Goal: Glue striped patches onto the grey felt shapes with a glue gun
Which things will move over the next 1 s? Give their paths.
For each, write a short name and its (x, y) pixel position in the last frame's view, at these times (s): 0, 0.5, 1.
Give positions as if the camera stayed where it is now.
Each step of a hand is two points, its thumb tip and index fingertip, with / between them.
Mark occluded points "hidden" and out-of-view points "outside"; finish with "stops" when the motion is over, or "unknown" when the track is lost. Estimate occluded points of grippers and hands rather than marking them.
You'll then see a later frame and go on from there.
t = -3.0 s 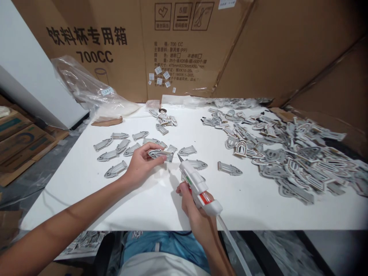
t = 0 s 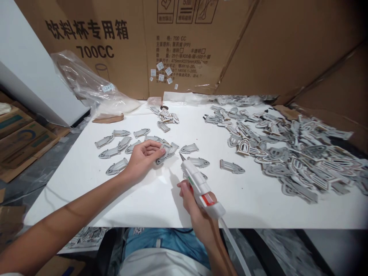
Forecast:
white hot glue gun: hidden (203, 181) (210, 183)
grey felt shape: (164, 155) (162, 141) (180, 140)
left hand: (168, 150)/(162, 148) (169, 140)/(164, 139) (179, 133)/(178, 131)

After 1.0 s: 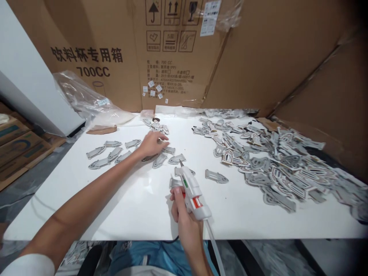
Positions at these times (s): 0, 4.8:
left hand: (167, 143)/(167, 141) (161, 181)/(159, 182)
right hand: (178, 187)/(173, 194) (170, 187)/(171, 188)

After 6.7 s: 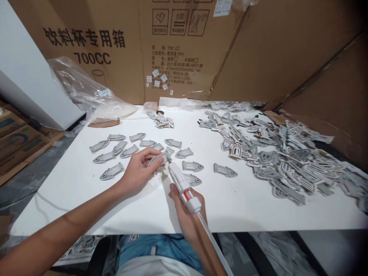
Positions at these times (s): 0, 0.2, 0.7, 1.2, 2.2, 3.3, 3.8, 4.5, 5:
white hot glue gun: (182, 186) (182, 187) (183, 186) (181, 185) (196, 186) (181, 187) (179, 187) (180, 185) (186, 188)
grey felt shape: (159, 159) (160, 159) (159, 159) (157, 158) (155, 151) (161, 161) (161, 162) (161, 157) (156, 154)
left hand: (166, 157)/(163, 156) (166, 158)/(163, 157) (164, 159)/(163, 157) (161, 159)/(163, 156) (161, 153)/(156, 144) (166, 162)/(163, 155) (165, 163)/(161, 156) (162, 159)/(162, 155) (160, 153)/(155, 147)
right hand: (171, 184)/(171, 197) (172, 184)/(171, 199) (171, 183)/(171, 195) (170, 182)/(169, 192) (180, 183)/(173, 191) (170, 185)/(166, 195) (170, 184)/(169, 199) (171, 183)/(168, 186) (172, 185)/(171, 193)

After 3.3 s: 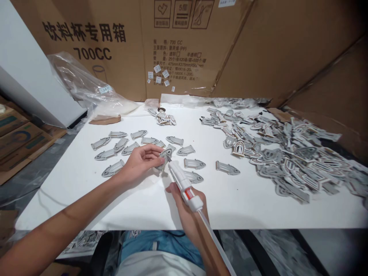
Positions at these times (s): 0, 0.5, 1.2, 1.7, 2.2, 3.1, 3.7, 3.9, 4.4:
white hot glue gun: (183, 185) (181, 184) (182, 183) (188, 185) (190, 184) (194, 186) (200, 185) (201, 185) (210, 182)
grey felt shape: (163, 159) (163, 159) (163, 154) (158, 151) (139, 124) (138, 121) stops
grey felt shape with striped face: hidden hidden hidden hidden hidden hidden (163, 126) (158, 127) (180, 167)
small bunch of striped patches: (165, 119) (165, 119) (165, 119) (165, 119) (165, 119) (177, 126) (175, 132) stops
left hand: (168, 159)/(164, 153) (167, 160)/(163, 154) (164, 156)/(164, 152) (162, 150)/(157, 145) (142, 121)/(140, 119) (180, 131)/(180, 124) (163, 127)/(169, 126) (159, 130)/(163, 128) (172, 170)/(178, 170)
right hand: (172, 182)/(168, 192) (172, 182)/(171, 196) (172, 181)/(170, 184) (174, 183)/(173, 191) (177, 181)/(177, 193) (183, 182)/(180, 194) (187, 182)/(184, 188) (188, 181)/(185, 187) (194, 178)/(188, 173)

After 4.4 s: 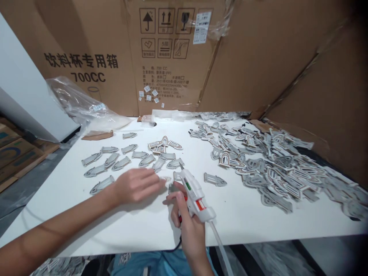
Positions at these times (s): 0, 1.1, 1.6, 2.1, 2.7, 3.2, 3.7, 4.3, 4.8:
grey felt shape with striped face: (166, 180) (158, 196) (159, 199) (164, 193) (164, 194) (166, 191) (166, 191) (166, 190) (163, 192)
left hand: (158, 184)/(163, 183) (154, 184)/(153, 190) (158, 194)/(153, 200) (159, 191)/(157, 195) (149, 181)/(155, 180) (152, 202)/(161, 200) (153, 203)/(162, 206) (154, 202)/(162, 201) (161, 200)/(162, 185)
right hand: (179, 191)/(175, 186) (170, 192)/(172, 188) (171, 192)/(170, 188) (171, 190)/(172, 201) (173, 187)/(174, 191) (173, 190)/(172, 194) (172, 189)/(171, 195) (172, 190)/(171, 202) (170, 192)/(170, 199)

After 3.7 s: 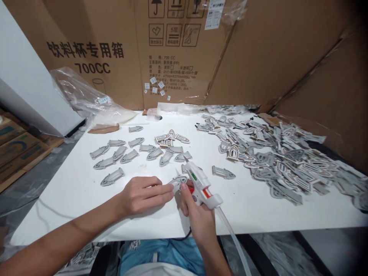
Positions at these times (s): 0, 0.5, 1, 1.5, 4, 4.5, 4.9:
white hot glue gun: (200, 184) (198, 184) (199, 185) (183, 190) (186, 192) (177, 193) (176, 192)
grey felt shape with striped face: (177, 183) (177, 183) (173, 185) (159, 166) (152, 164) (157, 174) (157, 174)
left hand: (165, 195)/(175, 197) (165, 194)/(174, 193) (172, 192)/(173, 178) (163, 167)/(157, 163) (159, 163)/(154, 157) (161, 168)/(160, 159) (161, 169)/(161, 161)
right hand: (183, 181)/(181, 187) (182, 182)/(181, 194) (181, 184)/(180, 191) (173, 187)/(169, 195) (172, 189)/(170, 193) (167, 193)/(168, 200) (168, 192)/(169, 202)

